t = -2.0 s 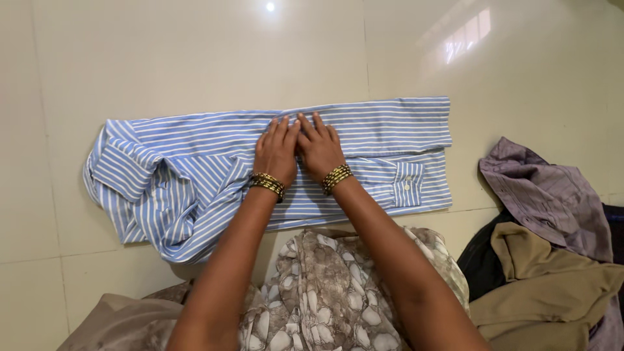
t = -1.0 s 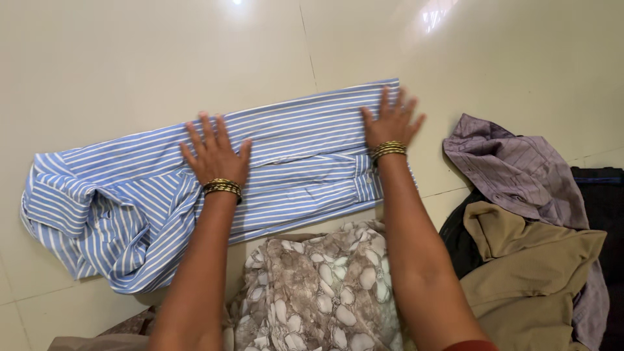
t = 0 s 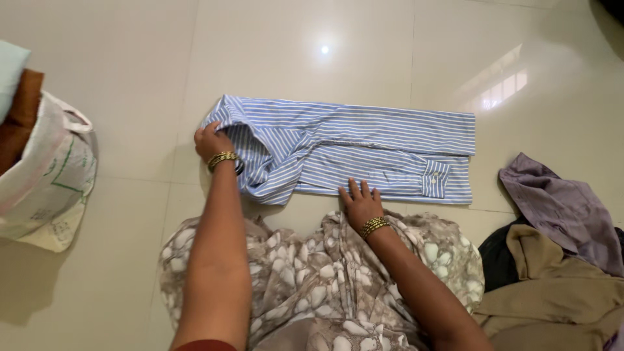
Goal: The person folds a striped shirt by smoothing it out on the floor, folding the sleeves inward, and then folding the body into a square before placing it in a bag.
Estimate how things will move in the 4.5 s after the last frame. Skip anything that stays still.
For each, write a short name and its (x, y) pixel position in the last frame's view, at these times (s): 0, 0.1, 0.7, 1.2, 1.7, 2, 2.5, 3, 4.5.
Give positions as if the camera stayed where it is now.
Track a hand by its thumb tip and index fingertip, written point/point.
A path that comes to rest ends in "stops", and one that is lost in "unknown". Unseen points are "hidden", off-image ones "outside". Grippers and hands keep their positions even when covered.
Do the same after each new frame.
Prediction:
blue and white striped shirt: (336, 151) (334, 153) (327, 162) (329, 188) (334, 203) (329, 201) (335, 181) (338, 152) (334, 145)
left hand: (218, 133)/(218, 124) (219, 131)/(219, 121) (358, 270)/(361, 263) (371, 298)/(371, 301) (331, 276)/(315, 253) (353, 305)/(331, 255) (374, 270)/(365, 260) (279, 184)/(279, 172) (268, 118)/(260, 123)
right hand: (346, 208)/(341, 186) (347, 210)/(341, 189) (361, 241)/(358, 224) (370, 286)/(376, 268) (442, 290)/(430, 290) (405, 340)/(420, 345) (403, 300)/(401, 272) (398, 40)/(391, 20) (431, 136)/(437, 127)

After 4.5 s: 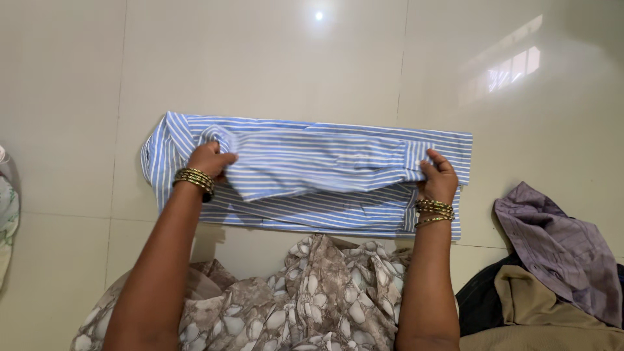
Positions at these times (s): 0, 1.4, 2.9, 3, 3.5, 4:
blue and white striped shirt: (310, 177) (310, 176) (308, 173) (309, 169) (313, 163) (306, 168)
left hand: (232, 150)/(223, 157) (216, 137)/(213, 141) (271, 141)/(260, 121) (303, 149)/(296, 125) (313, 151)/(305, 126) (281, 144)/(261, 122)
right hand: (422, 161)/(429, 150) (413, 162)/(420, 154) (385, 150)/(391, 141) (353, 148)/(362, 135) (335, 146)/(346, 126) (337, 144)/(349, 123)

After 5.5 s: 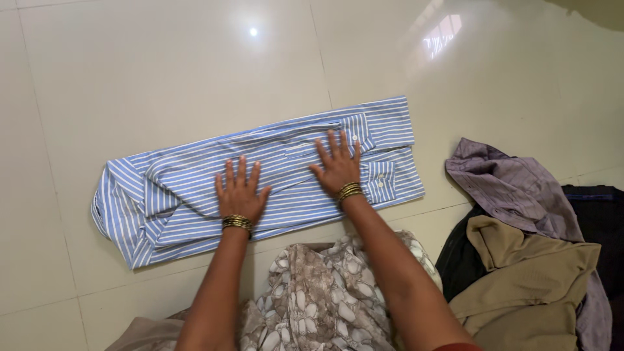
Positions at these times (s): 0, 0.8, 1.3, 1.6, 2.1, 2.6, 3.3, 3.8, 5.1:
blue and white striped shirt: (261, 181) (247, 189) (251, 187) (254, 185) (218, 197) (240, 183) (250, 191) (249, 194) (248, 196)
left hand: (268, 184)/(255, 161) (275, 202)/(257, 180) (365, 153)/(344, 133) (361, 145)/(357, 132) (212, 183)/(241, 172) (274, 190)/(257, 183) (278, 204)/(264, 191) (274, 194)/(268, 183) (328, 169)/(324, 156)
right hand: (309, 165)/(317, 139) (375, 168)/(404, 155) (370, 152)/(397, 141) (360, 150)/(365, 140) (303, 176)/(307, 155) (337, 192)/(350, 184) (314, 219)/(305, 210) (302, 213)/(298, 194) (354, 142)/(348, 131)

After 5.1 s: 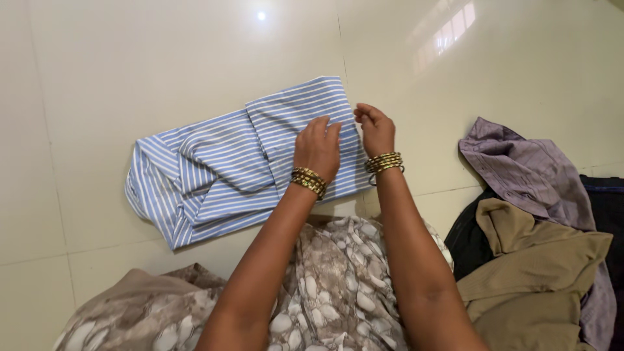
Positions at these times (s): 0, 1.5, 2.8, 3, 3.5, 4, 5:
blue and white striped shirt: (252, 164) (260, 140) (255, 155) (278, 155) (281, 155) (270, 167) (288, 162)
left hand: (336, 140)/(334, 125) (254, 184)/(233, 157) (232, 186)/(227, 192) (293, 218)/(290, 224) (230, 181)/(227, 184) (254, 174)/(251, 156) (261, 162)/(221, 159)
right hand: (363, 117)/(357, 106) (354, 162)/(382, 148) (262, 227)/(254, 199) (317, 207)/(311, 177) (311, 197)/(308, 192) (304, 175)/(297, 158) (312, 159)/(339, 133)

